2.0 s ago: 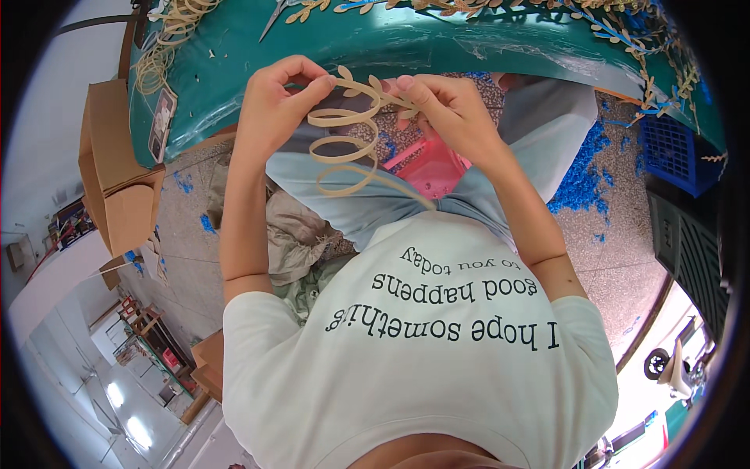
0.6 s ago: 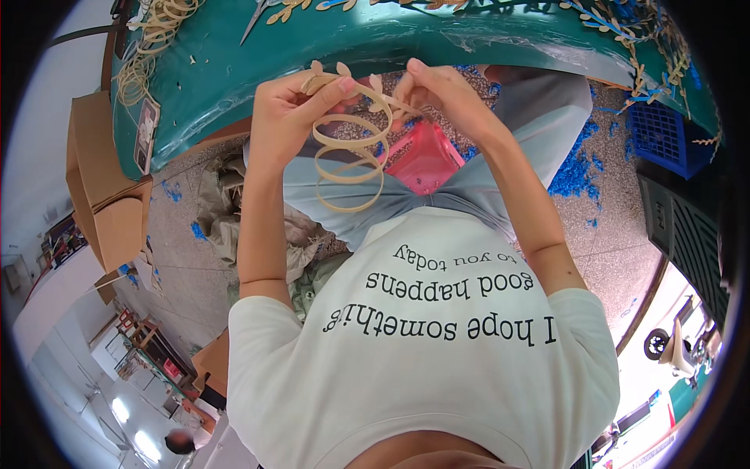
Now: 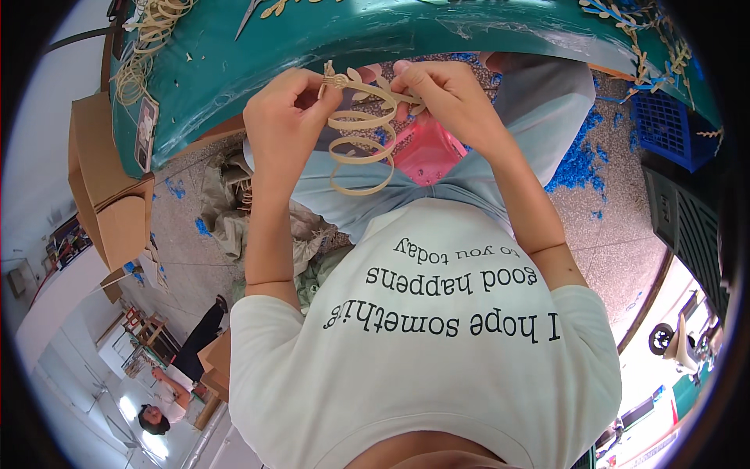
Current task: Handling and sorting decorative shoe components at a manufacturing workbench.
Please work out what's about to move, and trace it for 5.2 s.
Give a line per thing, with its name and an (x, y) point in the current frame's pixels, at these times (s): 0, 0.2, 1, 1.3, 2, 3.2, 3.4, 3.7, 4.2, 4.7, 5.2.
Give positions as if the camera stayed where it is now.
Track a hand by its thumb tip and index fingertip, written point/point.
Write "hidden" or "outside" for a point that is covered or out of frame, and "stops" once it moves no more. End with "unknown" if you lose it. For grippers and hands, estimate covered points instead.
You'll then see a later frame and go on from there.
beige spiral strap: (361, 134) (363, 133) (350, 135) (351, 132) (376, 133) (359, 125) (359, 124) (364, 124) (355, 118) (369, 118) (358, 124)
gold leaf strip: (375, 89) (365, 89) (360, 87) (361, 85) (384, 81) (367, 78) (374, 79) (369, 72) (359, 72) (375, 76) (360, 72)
left hand: (337, 88)/(325, 90) (341, 95)/(325, 96) (330, 79)/(330, 79) (325, 91)/(319, 92) (332, 98)/(341, 71) (330, 87)/(319, 86) (340, 82)/(325, 80) (354, 92)/(351, 87) (331, 88)/(321, 90) (344, 90)/(329, 88) (353, 91)/(349, 101)
right hand: (399, 73)/(395, 97) (388, 96)/(388, 104) (402, 71)/(397, 113) (402, 80)/(398, 102) (394, 98)/(392, 103) (392, 92)/(387, 105) (385, 92)/(384, 98) (374, 84)/(372, 90) (401, 80)/(393, 101) (388, 93)/(383, 99) (387, 94)/(376, 96)

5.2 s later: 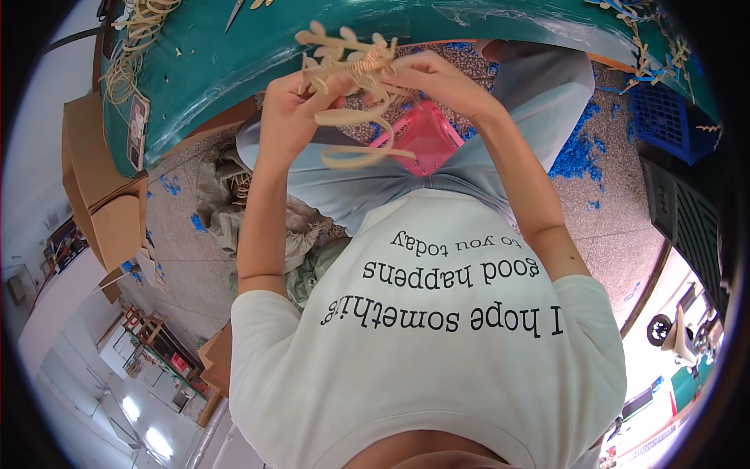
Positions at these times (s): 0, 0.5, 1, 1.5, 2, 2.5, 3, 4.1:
beige spiral strap: (353, 114) (346, 111) (363, 106) (374, 110) (342, 103) (354, 98) (370, 100) (356, 89)
gold leaf strip: (354, 61) (344, 68) (360, 64) (376, 64) (339, 62) (357, 62) (376, 70) (362, 60)
left hand: (346, 80)/(342, 91) (330, 78)/(330, 89) (336, 77)/(317, 90) (354, 81)/(336, 74) (331, 80)/(334, 73) (334, 81)/(325, 80) (338, 85)/(327, 85) (329, 79)/(329, 80)
right hand: (381, 82)/(371, 85) (401, 71)/(395, 101) (403, 82)/(398, 99) (389, 89)/(384, 96) (406, 76)/(405, 105) (421, 80)/(413, 100) (391, 104)/(392, 107) (410, 80)/(399, 104)

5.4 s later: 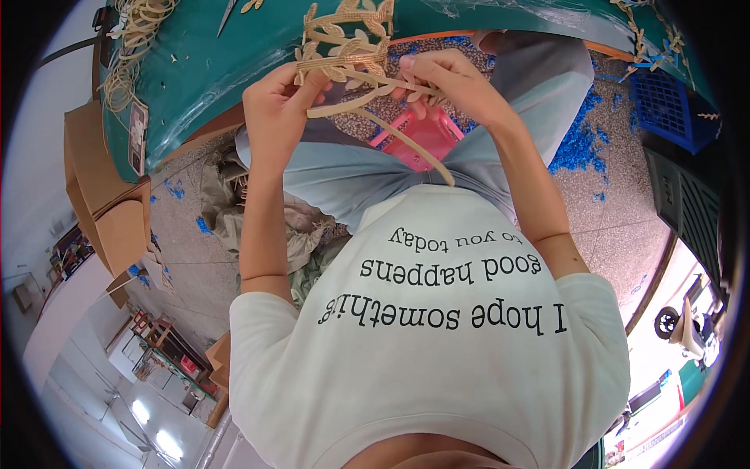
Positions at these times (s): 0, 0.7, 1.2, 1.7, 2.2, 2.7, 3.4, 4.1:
beige spiral strap: (347, 76) (346, 71) (361, 72) (349, 73) (363, 68) (373, 68) (368, 70) (398, 70)
gold leaf strip: (349, 55) (349, 47) (365, 49) (360, 53) (366, 53) (376, 55) (374, 63) (407, 67)
left hand: (321, 72)/(324, 70) (313, 66)/(310, 64) (328, 66)/(319, 60) (340, 75)/(345, 76) (342, 75)/(335, 75) (342, 75)/(334, 69) (346, 79)/(339, 81) (355, 83)/(334, 64)
right hand: (407, 64)/(398, 95) (392, 73)/(387, 84) (379, 80)/(376, 85) (383, 85)/(378, 84) (403, 91)/(402, 98) (397, 92)/(394, 101) (415, 74)/(412, 100) (391, 100)/(388, 99)

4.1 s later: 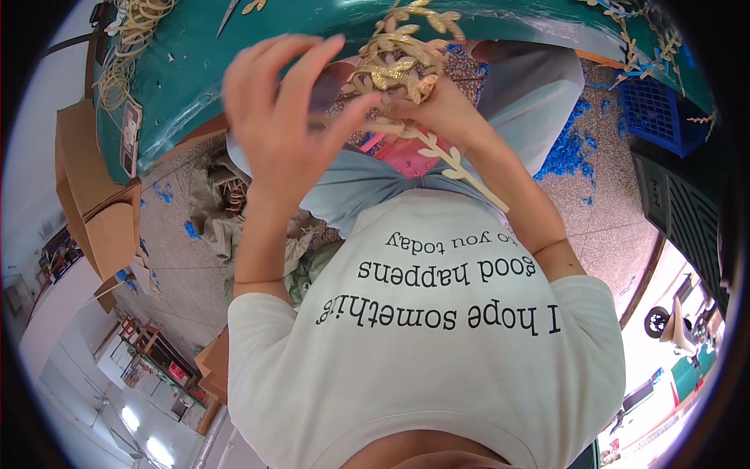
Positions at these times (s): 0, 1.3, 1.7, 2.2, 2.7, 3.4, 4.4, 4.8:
beige spiral strap: (396, 75) (427, 96) (423, 104) (409, 102) (417, 97) (414, 79) (441, 132) (449, 129)
gold leaf strip: (404, 73) (432, 80) (428, 87) (416, 82) (419, 82) (412, 66) (431, 119) (441, 118)
left hand: (358, 87)/(338, 67) (390, 108)/(404, 78) (383, 131)/(399, 94) (387, 114)/(398, 96) (381, 113)/(395, 102) (388, 87)/(401, 85) (385, 123)/(404, 121) (387, 130)/(406, 127)
right hand: (389, 104)/(385, 104) (534, 25)/(511, 13) (477, 2)/outside (432, 24)/(418, 26) (453, 35)/(439, 25) (404, 53)/(408, 23) (427, 35)/outside (433, 42)/(421, 7)

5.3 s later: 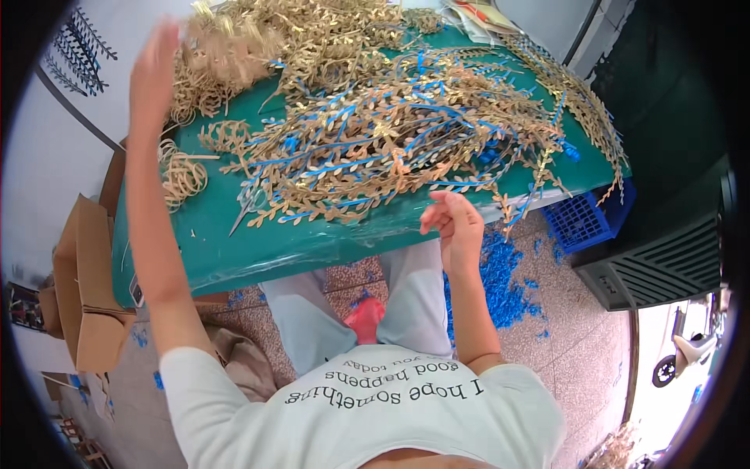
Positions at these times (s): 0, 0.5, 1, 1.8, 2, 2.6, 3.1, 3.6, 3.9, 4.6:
tangled bunch of gold leaf coils: (316, 41) (316, 41) (311, 31) (295, 18) (287, 22) (275, 28) (290, 33) stops
gold leaf strip with blue backing: hidden (279, 60) (285, 69) hidden hidden (358, 6) (393, 30) (404, 46) (404, 46) hidden
left hand: (175, 29)/(177, 35) (351, 73)/(338, 71) (280, 56)/(277, 56) outside outside (241, 22)/(240, 26) (232, 60)/(230, 58) (345, 108)/(334, 103) (379, 112)/(357, 136) (287, 60)/(310, 48)
right hand: (454, 195)/(434, 195) (449, 57)/(457, 43) (439, 53)/(442, 52) (348, 15)/outside (355, 41)/(349, 39) outside outside (496, 42)/(499, 47) (448, 82)/(446, 72) (361, 82)/(358, 49)

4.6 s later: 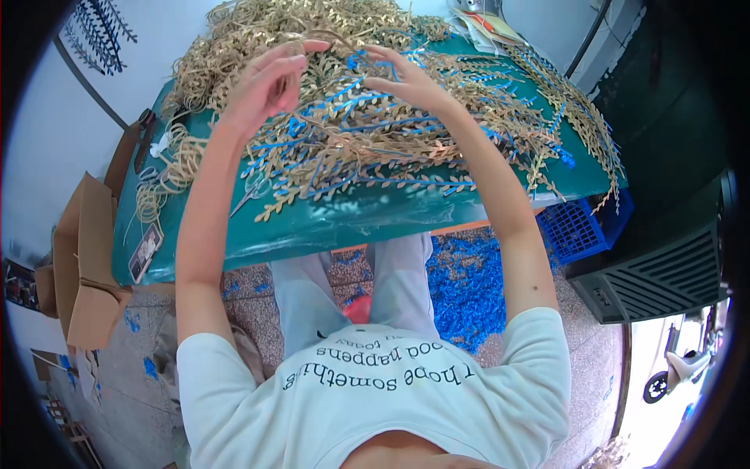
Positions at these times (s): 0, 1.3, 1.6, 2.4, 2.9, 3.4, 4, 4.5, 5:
gold leaf strip with blue backing: (349, 56) (416, 213) (409, 270) (339, 296) (376, 285) (382, 280) (354, 277) stops
blue backing film strip: hidden (416, 211) (409, 269) (339, 295) (383, 286) (391, 282) (390, 272) (487, 304) (471, 305)
left hand: (302, 56)/(323, 47) (239, 220)/(238, 210) (323, 295)/(321, 281) (290, 308)/(296, 299) (310, 295)/(312, 287) (331, 289)/(327, 280) (301, 278)/(299, 264) (222, 270)/(225, 250) (213, 258)/(210, 232)
right hand: (368, 83)/(368, 52) (587, 191)/(601, 180) (489, 291)/(495, 273) (362, 292)/(363, 294) (330, 298)/(326, 287) (341, 290)/(341, 283) (422, 263)/(414, 263) (571, 293)/(569, 294) (414, 287)/(414, 280)

